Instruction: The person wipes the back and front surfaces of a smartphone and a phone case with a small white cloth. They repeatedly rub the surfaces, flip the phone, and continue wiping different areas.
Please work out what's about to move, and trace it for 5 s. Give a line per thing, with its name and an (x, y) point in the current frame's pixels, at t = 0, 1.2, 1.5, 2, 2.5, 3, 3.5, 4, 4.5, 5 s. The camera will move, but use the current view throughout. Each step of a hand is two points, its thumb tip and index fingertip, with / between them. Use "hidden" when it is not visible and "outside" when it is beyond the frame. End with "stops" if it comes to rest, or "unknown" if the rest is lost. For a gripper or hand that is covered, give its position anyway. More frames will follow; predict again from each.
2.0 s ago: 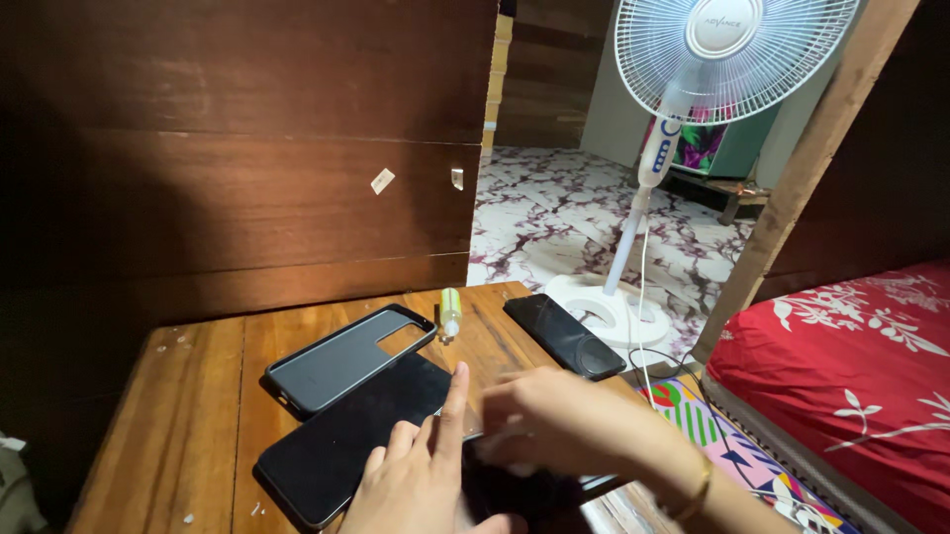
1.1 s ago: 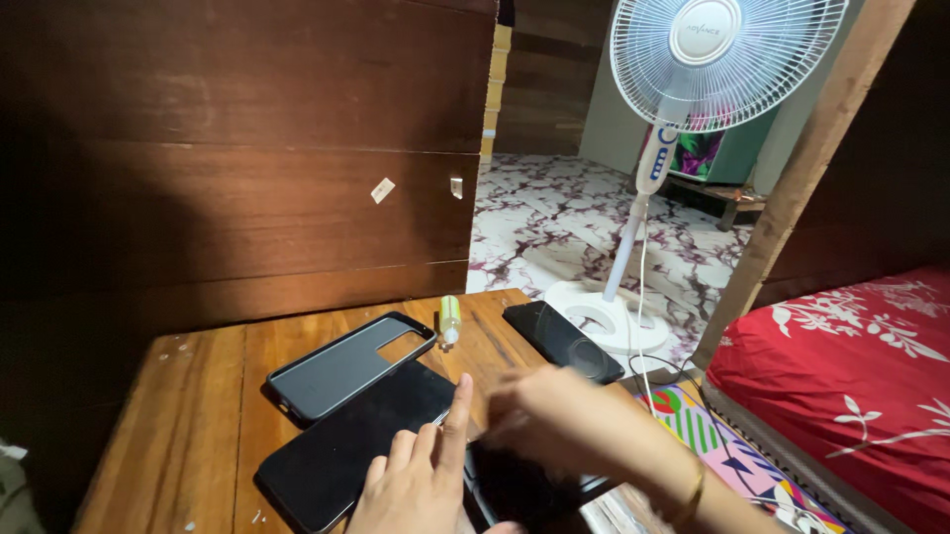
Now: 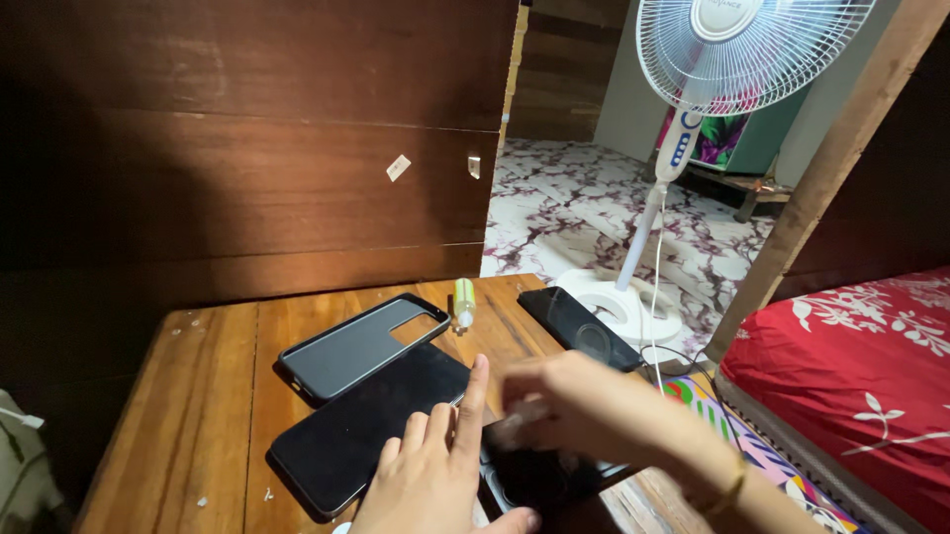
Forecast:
small crumpled white cloth: (515, 426) (529, 423) (514, 430) (535, 420) (532, 415) (540, 413) (544, 459) (571, 445) (527, 423) (506, 426)
right hand: (500, 437)/(507, 408) (530, 440)/(530, 426) (518, 448)/(487, 420) (525, 446)/(523, 425) (530, 440)/(511, 420) (552, 443)/(534, 422) (553, 471)/(539, 451) (584, 470)/(562, 449) (532, 443)/(530, 435) (487, 453)/(472, 428)

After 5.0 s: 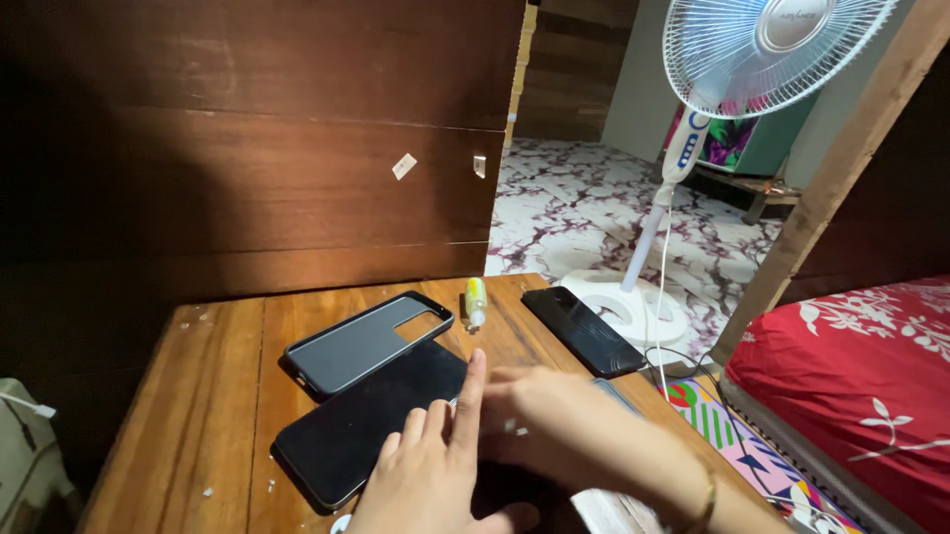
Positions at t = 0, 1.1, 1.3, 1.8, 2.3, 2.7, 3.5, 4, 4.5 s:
small crumpled white cloth: (509, 427) (526, 437) (529, 435) (555, 407) (579, 398) (584, 400) (590, 289) (548, 327) (637, 278)
rugged gray and black phone case: (542, 467) (519, 474) (522, 473) (552, 463) (550, 451) (556, 449) (399, 328) (250, 325) (262, 344)
left hand: (524, 521)/(470, 352) (422, 430)/(410, 406) (414, 424)/(413, 386) (498, 469)/(522, 381) (483, 447)/(496, 383) (480, 438)/(474, 426) (319, 285)/(295, 310) (194, 325)/(175, 334) (497, 346)/(486, 312)
right hand: (490, 454)/(475, 428) (527, 451)/(529, 444) (529, 460)/(529, 454) (550, 425)/(553, 403) (568, 416)/(577, 403) (564, 402)/(583, 391) (588, 286)/(594, 283) (550, 330)/(557, 326) (641, 277)/(639, 275)

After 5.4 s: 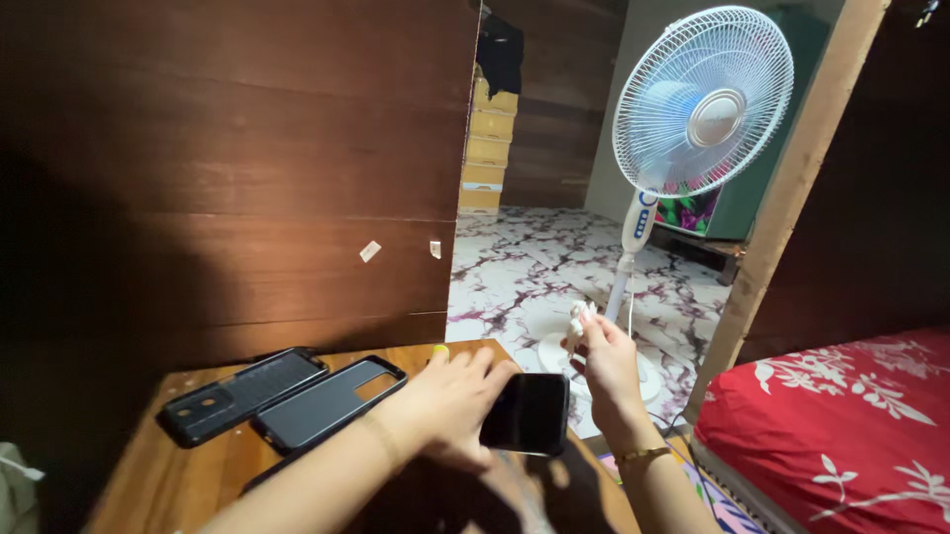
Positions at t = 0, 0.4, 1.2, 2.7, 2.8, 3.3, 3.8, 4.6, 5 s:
small crumpled white cloth: (582, 319) (548, 367) (571, 503) (575, 503) (577, 500) (576, 505) (575, 501) (574, 500) outside
black smartphone: (508, 412) outside outside outside outside outside outside outside outside
small yellow dropper bottle: (439, 353) (439, 353) (439, 353) (492, 520) (489, 510) (456, 442) (486, 395) (487, 436) (487, 436)
left hand: (481, 464)/(505, 375) outside outside (515, 519)/(496, 467) (512, 510)/(492, 461) (456, 428)/(438, 408) (504, 417)/(484, 396) outside/(426, 505) outside/(405, 493)
right hand: (585, 316)/(570, 324) (551, 367)/(541, 368) (603, 509)/(602, 471) (609, 504)/(605, 486) (610, 504)/(605, 487) (612, 501)/(605, 485) (612, 500)/(603, 481) (581, 528)/(567, 510) outside

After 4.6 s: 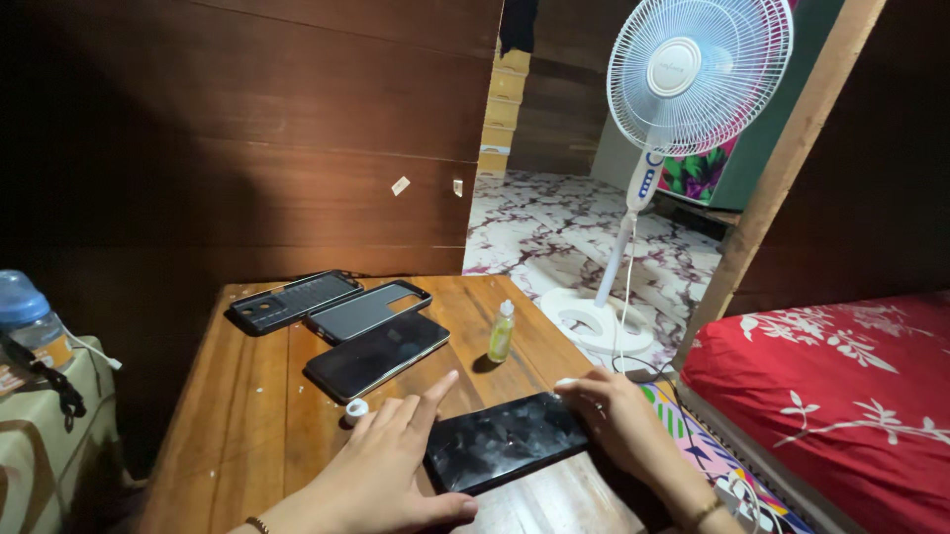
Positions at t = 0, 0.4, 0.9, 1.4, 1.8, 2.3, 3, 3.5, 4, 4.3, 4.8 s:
small crumpled white cloth: (568, 387) (499, 439) (486, 458) (537, 417) (518, 442) (529, 401) (427, 442) (430, 469) (436, 476) (440, 461) (445, 440)
black smartphone: (508, 442) (483, 443) (489, 442) (484, 442) (483, 446) (478, 444) (487, 436) (492, 435) (491, 433) (486, 435) (497, 431)
left hand: (471, 511)/(450, 371) (461, 507)/(433, 359) (458, 508)/(420, 366) (459, 515)/(415, 373) (458, 515)/(408, 366) (459, 514)/(404, 361) (455, 510)/(391, 353) (439, 497)/(395, 356) (454, 506)/(399, 349) (478, 516)/(413, 357) (481, 503)/(418, 369)
right hand: (573, 407)/(562, 395) (511, 448)/(510, 433) (490, 465)/(493, 448) (532, 431)/(534, 425) (520, 450)/(519, 448) (527, 414)/(528, 406) (436, 451)/(443, 442) (446, 482)/(445, 468) (441, 497)/(434, 492) (440, 468)/(437, 455) (473, 457)/(471, 450)

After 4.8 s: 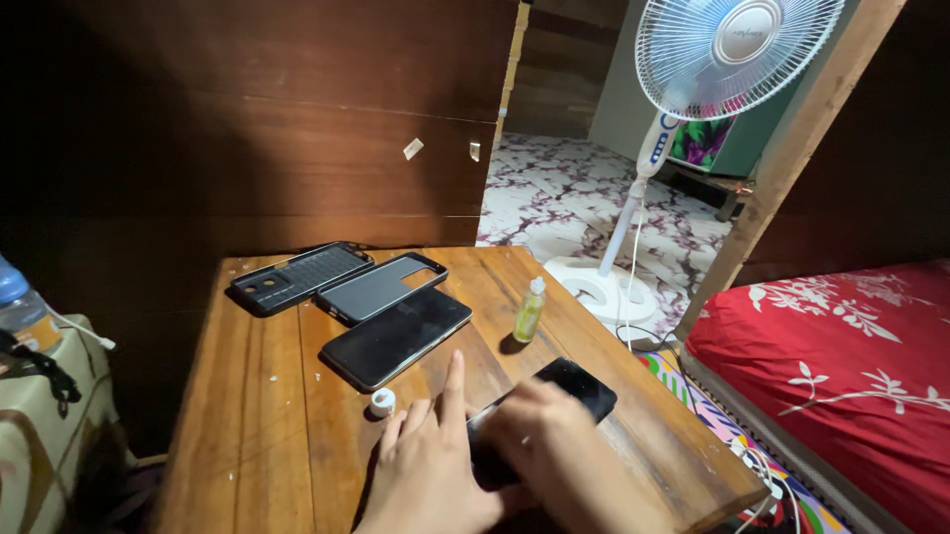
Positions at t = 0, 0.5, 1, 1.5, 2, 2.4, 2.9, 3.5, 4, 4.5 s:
small crumpled white cloth: (479, 426) (481, 424) (550, 426) (583, 377) (590, 377) (550, 371) (556, 359) (504, 380) (514, 378) (513, 375)
left hand: (527, 493)/(451, 353) (525, 483)/(463, 399) (528, 487)/(460, 397) stops
right hand: (510, 443)/(507, 435) (504, 438)/(504, 433) (566, 446)/(557, 433) (580, 393)/(578, 395) (587, 383)/(593, 385) (549, 382)/(545, 377) (559, 362)/(565, 363) (516, 394)/(522, 394) (525, 401)/(530, 402) (523, 392)/(518, 395)

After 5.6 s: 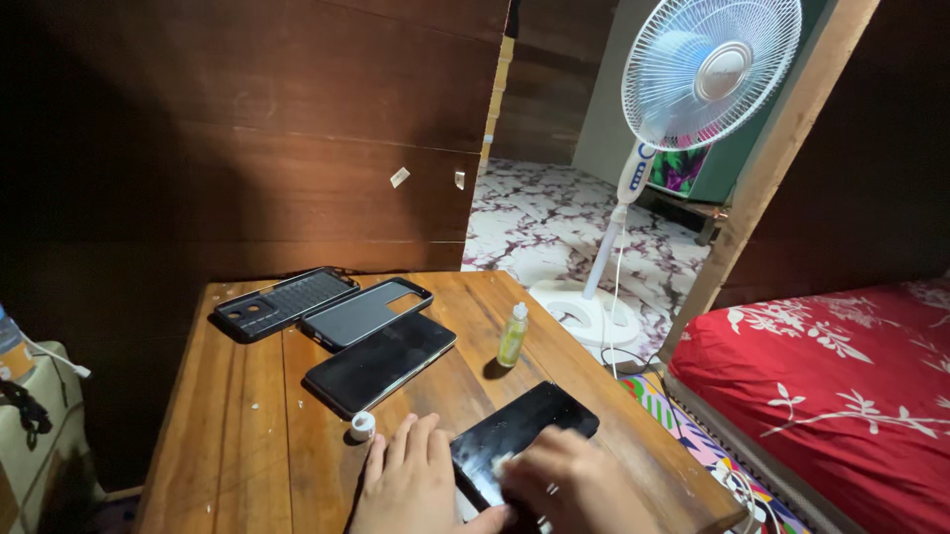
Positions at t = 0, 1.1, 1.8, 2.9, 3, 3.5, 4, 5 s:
small crumpled white cloth: (506, 467) (477, 490) (562, 403) (456, 436) (461, 438) (474, 439) (522, 430) (542, 378)
left hand: (501, 516)/(436, 426) (494, 516)/(440, 420) (505, 515)/(438, 426) (491, 506)/(438, 419) (487, 493)/(440, 414) (497, 513)/(437, 419) (505, 513)/(437, 420) (506, 514)/(438, 424)
right hand: (517, 484)/(518, 474) (517, 505)/(502, 495) (565, 415)/(561, 413) (480, 457)/(470, 456) (475, 467)/(465, 462) (497, 468)/(489, 464) (531, 443)/(526, 436) (543, 381)/(544, 381)

